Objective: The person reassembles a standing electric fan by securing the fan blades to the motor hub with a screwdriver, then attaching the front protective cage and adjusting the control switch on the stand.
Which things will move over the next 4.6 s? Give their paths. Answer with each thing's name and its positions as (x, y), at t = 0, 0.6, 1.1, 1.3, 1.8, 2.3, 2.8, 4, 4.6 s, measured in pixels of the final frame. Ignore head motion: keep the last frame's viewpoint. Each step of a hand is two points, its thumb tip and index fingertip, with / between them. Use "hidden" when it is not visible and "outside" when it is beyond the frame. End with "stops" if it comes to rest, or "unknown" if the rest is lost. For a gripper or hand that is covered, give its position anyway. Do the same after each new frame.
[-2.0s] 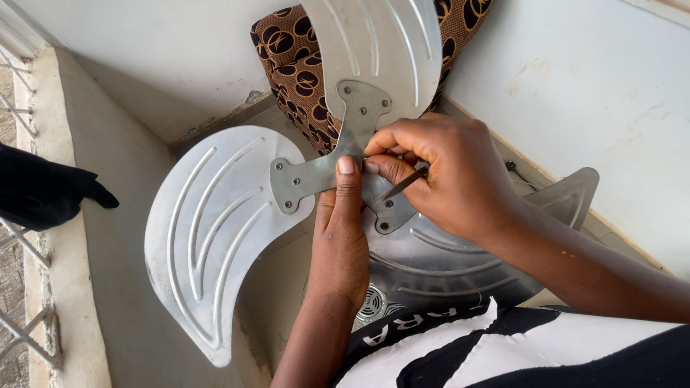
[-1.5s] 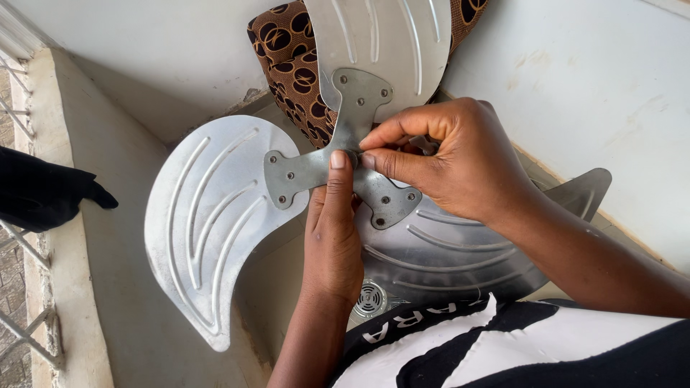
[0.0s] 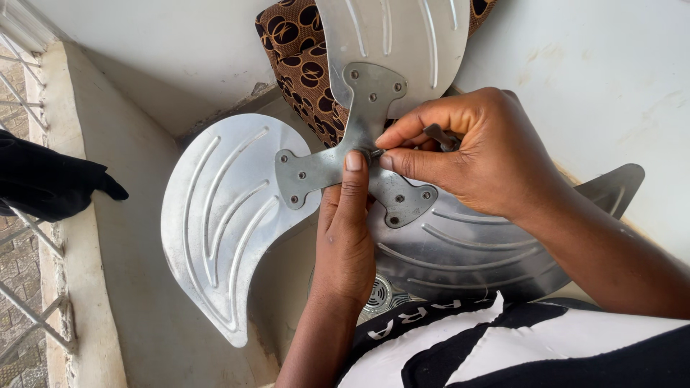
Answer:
silver three-blade fan propeller: (358, 160) (356, 160) (355, 160) (356, 161) (353, 161) (343, 166) (327, 175) (319, 148) (323, 148)
black screwdriver: (442, 138) (440, 150) (436, 150) (437, 146) (428, 152) (425, 153) (442, 136) (421, 160) (430, 176)
small metal screw: (376, 153) (371, 154) (370, 152) (371, 154) (369, 154) (367, 157) hidden (340, 151) (343, 153)
left hand: (347, 160)/(378, 189) (341, 159)/(377, 181) (344, 161)/(379, 179) (347, 164)/(381, 174) (349, 159)/(376, 191) (353, 168)/(372, 173) (347, 178)/(361, 205) (340, 158)/(345, 192) (344, 162)/(345, 186)
right hand: (386, 160)/(384, 144) (383, 158)/(383, 144) (381, 160)/(381, 145) (382, 158)/(381, 145) (378, 159)/(375, 145) (371, 173)/(365, 134) (419, 166)/(393, 130) (426, 179)/(390, 152) (414, 174)/(381, 157)

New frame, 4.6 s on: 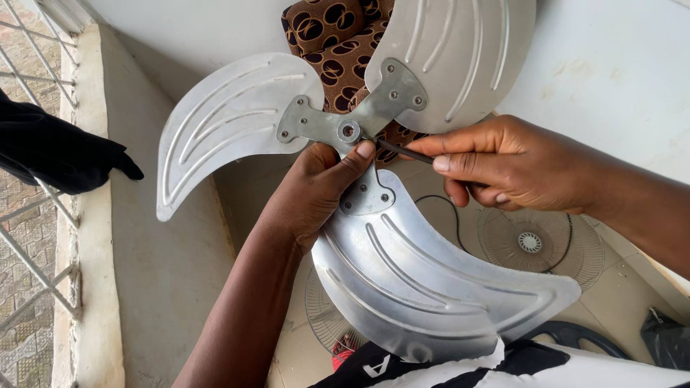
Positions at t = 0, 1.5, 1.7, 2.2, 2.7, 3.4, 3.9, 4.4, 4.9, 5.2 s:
silver three-blade fan propeller: (348, 130) (353, 125) (355, 125) (355, 125) (359, 123) (360, 129) (366, 130) (364, 130) (367, 133) (360, 132)
black screwdriver: (453, 168) (468, 157) (465, 165) (464, 168) (482, 183) (465, 165) (480, 193) (474, 193) (472, 180) (473, 171)
small metal screw: (368, 137) (373, 132) (376, 133) (375, 134) (378, 132) (380, 137) (386, 140) (384, 140) (387, 143) (379, 141)
left hand: (368, 146)/(365, 171) (368, 139)/(370, 159) (371, 139)/(369, 162) (373, 141)/(371, 161) (378, 139)/(370, 164) (380, 145)/(375, 170) stops
right hand: (438, 165)/(403, 146) (444, 172)/(417, 132) (444, 171)/(415, 140) (439, 166)/(418, 140) (459, 156)/(419, 156) (446, 175)/(429, 150) (447, 171)/(407, 174) (460, 192)/(425, 171) (438, 189)/(412, 154) (454, 192)/(446, 169)

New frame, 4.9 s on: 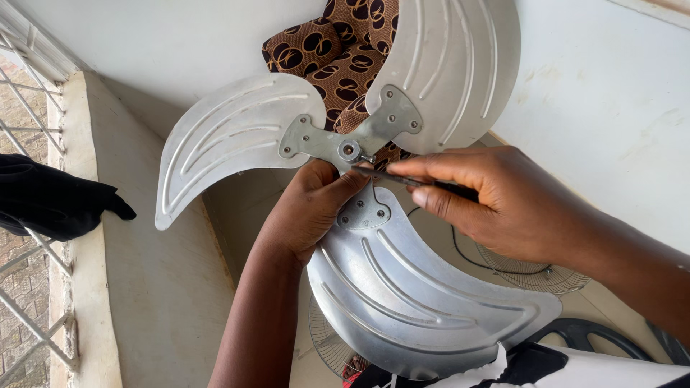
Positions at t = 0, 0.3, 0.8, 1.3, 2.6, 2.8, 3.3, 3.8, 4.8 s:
silver three-blade fan propeller: (348, 150) (341, 150) (339, 150) (338, 149) (342, 143) (333, 142) (339, 141) (335, 141) (352, 147)
black screwdriver: (447, 189) (451, 179) (456, 179) (451, 182) (460, 194) (449, 196) (426, 190) (449, 202) (438, 183)
small metal screw: (368, 158) (360, 157) (357, 157) (357, 157) (362, 152) (353, 151) (359, 149) (355, 149) (371, 156)
left hand: (365, 168)/(361, 179) (360, 165)/(356, 183) (354, 162)/(354, 182) (353, 159)/(353, 180) (360, 159)/(357, 178) (354, 155)/(353, 176) (359, 156)/(354, 188) (359, 154)/(360, 176) (375, 162)/(368, 192)
right hand: (416, 200)/(390, 168) (434, 200)/(426, 179) (433, 200)/(408, 163) (428, 194)/(403, 163) (431, 169)/(465, 184) (429, 188)/(413, 185) (428, 199)/(384, 156) (438, 176)/(390, 158) (418, 184)/(402, 168)

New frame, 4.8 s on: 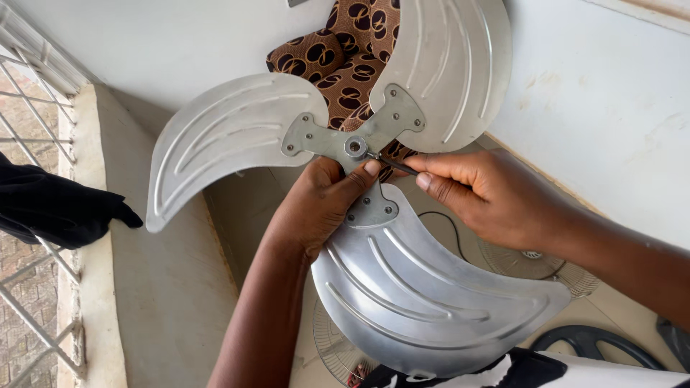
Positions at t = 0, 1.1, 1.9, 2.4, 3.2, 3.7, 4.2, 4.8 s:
silver three-blade fan propeller: (355, 147) (378, 148) (366, 156) (332, 143) (332, 137) (339, 138) (348, 132) (348, 134)
black screwdriver: (440, 182) (474, 207) (458, 207) (437, 162) (447, 148) (419, 152) (425, 154) (422, 166)
small metal screw: (373, 155) hidden (390, 155) (350, 139) (351, 138) (358, 143) (366, 139) (366, 143)
left hand: (377, 161)/(370, 192) (391, 168)/(370, 165) (392, 168)/(381, 188) (332, 135)/(356, 159) (346, 143)/(354, 165) (356, 146)/(362, 180) (366, 140)/(362, 172) (371, 149)/(357, 184)
right hand: (420, 183)/(404, 167) (436, 184)/(421, 195) (443, 183)/(412, 186) (420, 174)/(408, 154) (426, 169)/(416, 140) (421, 160)/(459, 177) (413, 156)/(449, 175) (411, 166)/(441, 193)

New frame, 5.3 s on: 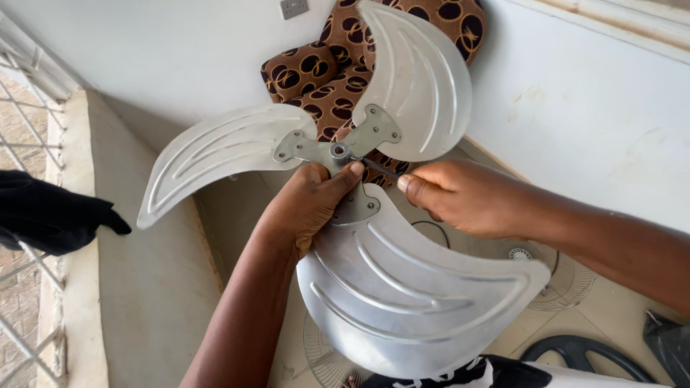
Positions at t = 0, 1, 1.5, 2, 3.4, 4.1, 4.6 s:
silver three-blade fan propeller: (340, 151) (336, 163) (330, 159) (334, 158) (344, 166) (344, 167) (339, 169)
black screwdriver: (404, 180) (430, 177) (416, 175) (415, 176) (405, 194) (453, 214) (445, 211)
small metal screw: (356, 158) (354, 168) (348, 162) (353, 162) (362, 175) stops
left hand: (363, 164)/(355, 200) (350, 173)/(359, 195) (345, 169)/(355, 189) (345, 167)/(353, 187) (367, 180)/(351, 214) (364, 182)/(351, 214) (320, 161)/(362, 178)
right hand: (394, 181)/(429, 210) (404, 184)/(417, 198) (405, 171)/(416, 202) (400, 176)/(418, 208) (402, 192)/(442, 216) (410, 184)/(453, 202) (400, 187)/(441, 224)

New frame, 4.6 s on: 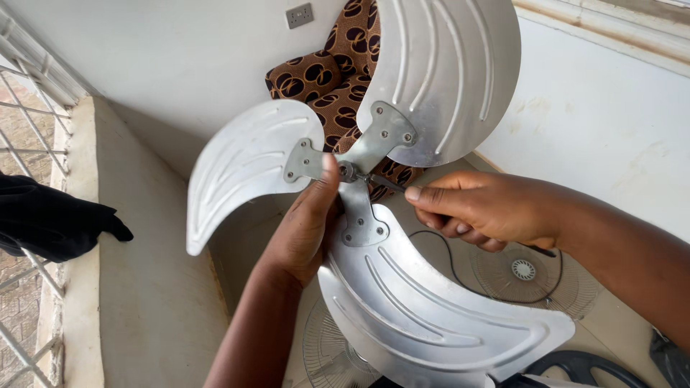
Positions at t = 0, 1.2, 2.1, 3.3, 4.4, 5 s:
silver three-blade fan propeller: (345, 171) (370, 200) (360, 196) (339, 195) (312, 175) (320, 172)
black screwdriver: (453, 216) (419, 196) (407, 219) (416, 184) (402, 205) (407, 208)
left hand: (326, 163)/(367, 180) (334, 203)/(371, 226) (360, 200)/(355, 204) (335, 198)/(334, 187) (303, 150)/(327, 171) (315, 153)/(334, 182)
right hand: (407, 191)/(448, 229) (382, 193)/(386, 193) (374, 211)/(371, 214) (394, 206)/(403, 198) (369, 189)/(361, 186) (378, 193)/(371, 198)

